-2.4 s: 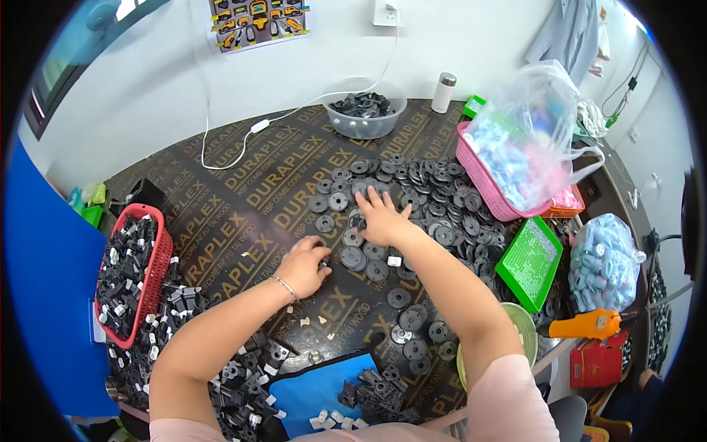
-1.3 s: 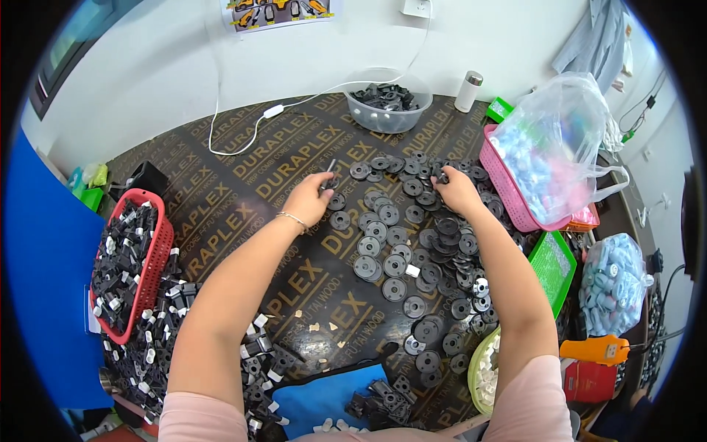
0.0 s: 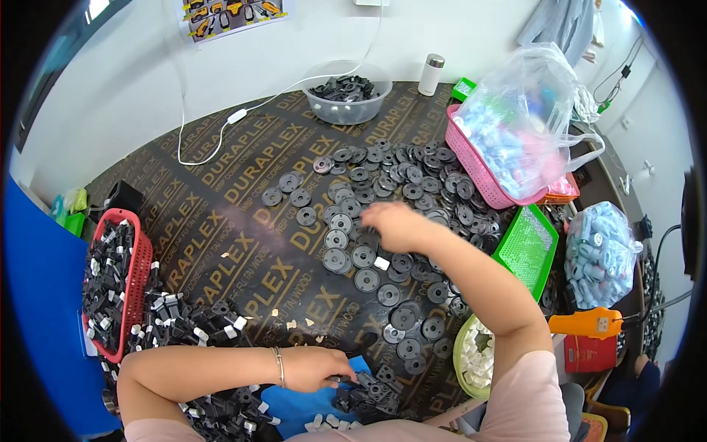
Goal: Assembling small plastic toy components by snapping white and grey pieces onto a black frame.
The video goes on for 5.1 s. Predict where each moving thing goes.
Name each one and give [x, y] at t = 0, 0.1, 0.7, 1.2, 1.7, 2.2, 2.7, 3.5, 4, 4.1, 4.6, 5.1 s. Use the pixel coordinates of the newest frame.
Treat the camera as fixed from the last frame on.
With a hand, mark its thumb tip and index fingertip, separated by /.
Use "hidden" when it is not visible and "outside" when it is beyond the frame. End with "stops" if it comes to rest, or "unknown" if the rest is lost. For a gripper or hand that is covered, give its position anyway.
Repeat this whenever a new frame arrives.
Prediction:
green rectangular mesh tray: [527, 250] [527, 250] [527, 250] [527, 250] [527, 250] [527, 250] [527, 250] [527, 250] [527, 250] [527, 250] [527, 250] [537, 239]
round green basket of white pieces: [482, 356] [482, 356] [482, 356] [482, 356] [482, 356] [482, 356] [482, 356] [482, 356] [482, 356] [482, 356] [497, 357] [490, 359]
black plastic frame piece: hidden hidden [448, 210] [460, 231] [451, 240] [458, 208] [424, 284] [406, 296] [416, 317] [425, 262] [499, 292] [523, 265]
black plastic frame piece: hidden hidden hidden hidden hidden [363, 258] [358, 260] [341, 296] [349, 317] [350, 316] [383, 341] hidden
left hand: [336, 386]/[354, 380] [338, 383]/[355, 377] [332, 293]/[347, 278] [347, 312]/[378, 297] [372, 269]/[378, 257] [363, 259]/[365, 249] [349, 259]/[361, 250] [343, 299]/[348, 290] [350, 324]/[355, 313] [353, 323]/[357, 313] [377, 343]/[388, 337] [433, 394]/[443, 391]
right hand: [386, 234]/[365, 223] [382, 249]/[358, 239] [444, 216]/[437, 197] [463, 238]/[459, 228] [446, 251]/[444, 248] [444, 219]/[441, 217] [422, 297]/[416, 293] [403, 319]/[397, 307] [422, 329]/[423, 320] [421, 281]/[422, 272] [492, 301]/[493, 290] [513, 271]/[517, 265]

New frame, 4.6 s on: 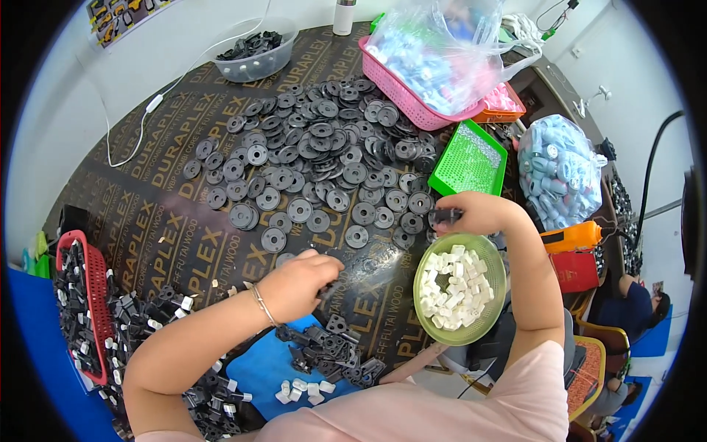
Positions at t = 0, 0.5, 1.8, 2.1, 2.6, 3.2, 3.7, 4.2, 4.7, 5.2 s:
green rectangular mesh tray: [470, 164] [478, 153] [496, 155] [501, 159] [492, 162] stops
round green basket of white pieces: [460, 288] [453, 291] [434, 317] stops
black plastic frame piece: [445, 217] [469, 185] [507, 191] [520, 196] [495, 208] [424, 234] [473, 253] [483, 248] [484, 243] [473, 237]
black plastic frame piece: [326, 291] hidden hidden [344, 325] [334, 300] [393, 254] [396, 248] [357, 253] [208, 17] [185, 177]
orange electric screwdriver: [569, 238] [569, 238] [569, 238] [569, 238] [569, 238] [565, 214] [555, 263] stops
left hand: [321, 293]/[329, 284] [395, 339]/[405, 334] [345, 334]/[366, 329] [357, 323]/[352, 317] [348, 300]/[343, 299] [390, 263]/[382, 244] [398, 260]/[385, 242] [360, 272]/[357, 245] [237, 35]/[217, 24] [190, 140]/[193, 169]
right hand: [438, 227]/[439, 216] [458, 192]/[463, 186] [509, 197]/[507, 189] [515, 199]/[522, 195] [500, 217]/[501, 210] [415, 245]/[409, 233] [457, 253]/[458, 249] [467, 242]/[467, 241] [469, 238]/[470, 238] [459, 234]/[458, 233]

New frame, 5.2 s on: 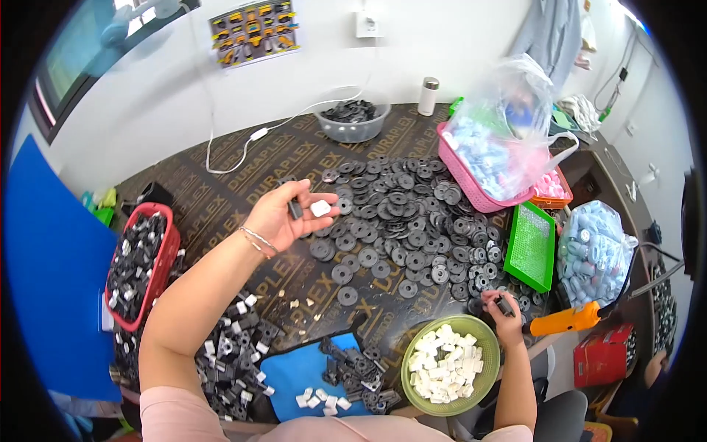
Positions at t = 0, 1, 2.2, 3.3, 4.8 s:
black plastic frame piece: [504, 306] [487, 302] [369, 360] [346, 375] hidden
black plastic frame piece: [294, 204] [310, 374] [330, 359] [314, 383] [325, 400]
left hand: [303, 180]/[302, 201] [316, 385]/[308, 380] [327, 369]/[332, 350] [289, 377]/[306, 372] [314, 408]/[315, 398]
right hand: [492, 303]/[492, 301] [477, 305]/[488, 292] [370, 380]/[362, 346] [354, 381]/[354, 367] [345, 406]/[344, 398]

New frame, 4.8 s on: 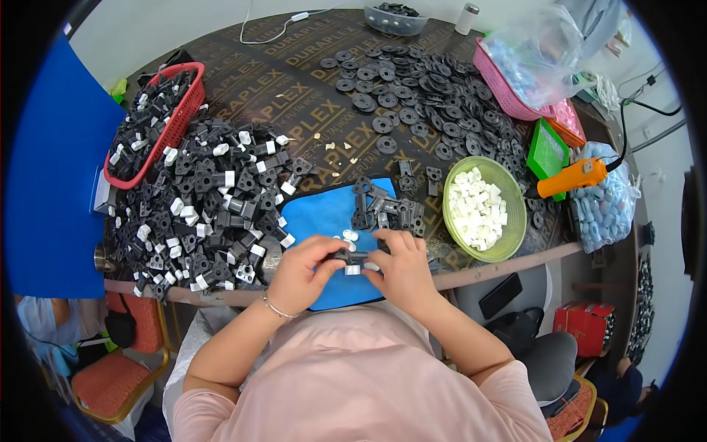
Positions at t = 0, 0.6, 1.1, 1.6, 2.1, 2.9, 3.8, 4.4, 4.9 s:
open clear bag of pale blue parts: [532, 57] [532, 57] [532, 57] [532, 57] [532, 57] [532, 57] [532, 70] [523, 26] [471, 8]
black plastic frame piece: [351, 257] [383, 267] hidden hidden hidden hidden hidden hidden hidden
left hand: [340, 265]/[344, 250] [366, 283]/[376, 269] [375, 282]/[383, 268] [243, 191]/[241, 172] [287, 181]/[290, 159] [288, 184]/[297, 163] [301, 288]/[286, 259] [294, 287]/[282, 260] [292, 287]/[279, 262]
right hand: [369, 272]/[371, 259] [376, 273]/[368, 240] [379, 268]/[371, 245] [382, 273]/[383, 255] [379, 248]/[375, 230] [383, 179]/[390, 154] [547, 70]/[579, 92] [562, 1]/outside outside

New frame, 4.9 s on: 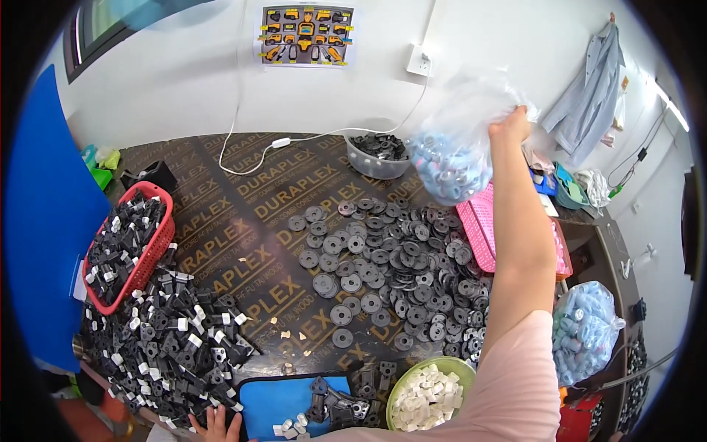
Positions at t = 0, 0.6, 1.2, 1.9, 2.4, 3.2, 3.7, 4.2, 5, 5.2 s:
open clear bag of pale blue parts: [462, 144] [441, 179] [441, 179] [441, 179] [441, 179] [441, 179] [433, 173] [425, 149] [427, 169] [427, 169]
pink plastic basket: [484, 227] [484, 227] [516, 199] hidden hidden outside [582, 439] [572, 434] [581, 429] [573, 433]
left hand: [249, 434]/[238, 414] [253, 436]/[238, 412] [249, 431]/[234, 409] [254, 434]/[240, 408] [340, 374]/[347, 359] [468, 251]/[477, 249] [457, 223]/[463, 219] [450, 203]/[453, 195] [474, 227]/[470, 221] [459, 250]/[449, 250]
right hand: [521, 102]/[520, 98] [487, 236]/[493, 201] [544, 191]/[547, 193] unknown

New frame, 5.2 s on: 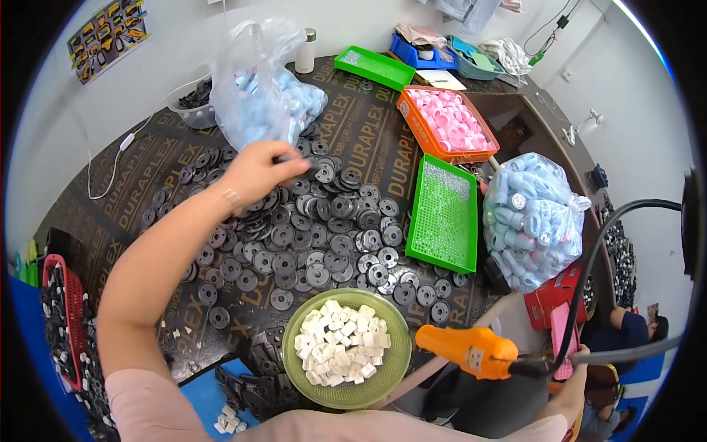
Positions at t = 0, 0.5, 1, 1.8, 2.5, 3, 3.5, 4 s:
pink plastic basket: [566, 337] [562, 349] [592, 366] [587, 427] stops
left hand: [304, 169]/[296, 173] [251, 393]/[252, 381] [254, 418]/[246, 396] [218, 440]/[210, 429] outside/[219, 439] [233, 437]/[218, 429] [227, 428]/[215, 421] [229, 438]/[212, 428]
right hand: [571, 355]/[574, 349] [563, 353]/[566, 347] [579, 357]/[580, 352] [590, 334]/[619, 329] [426, 426]/[418, 396] [330, 207]/[371, 188] [468, 378]/[462, 361] [469, 245]/[476, 239]

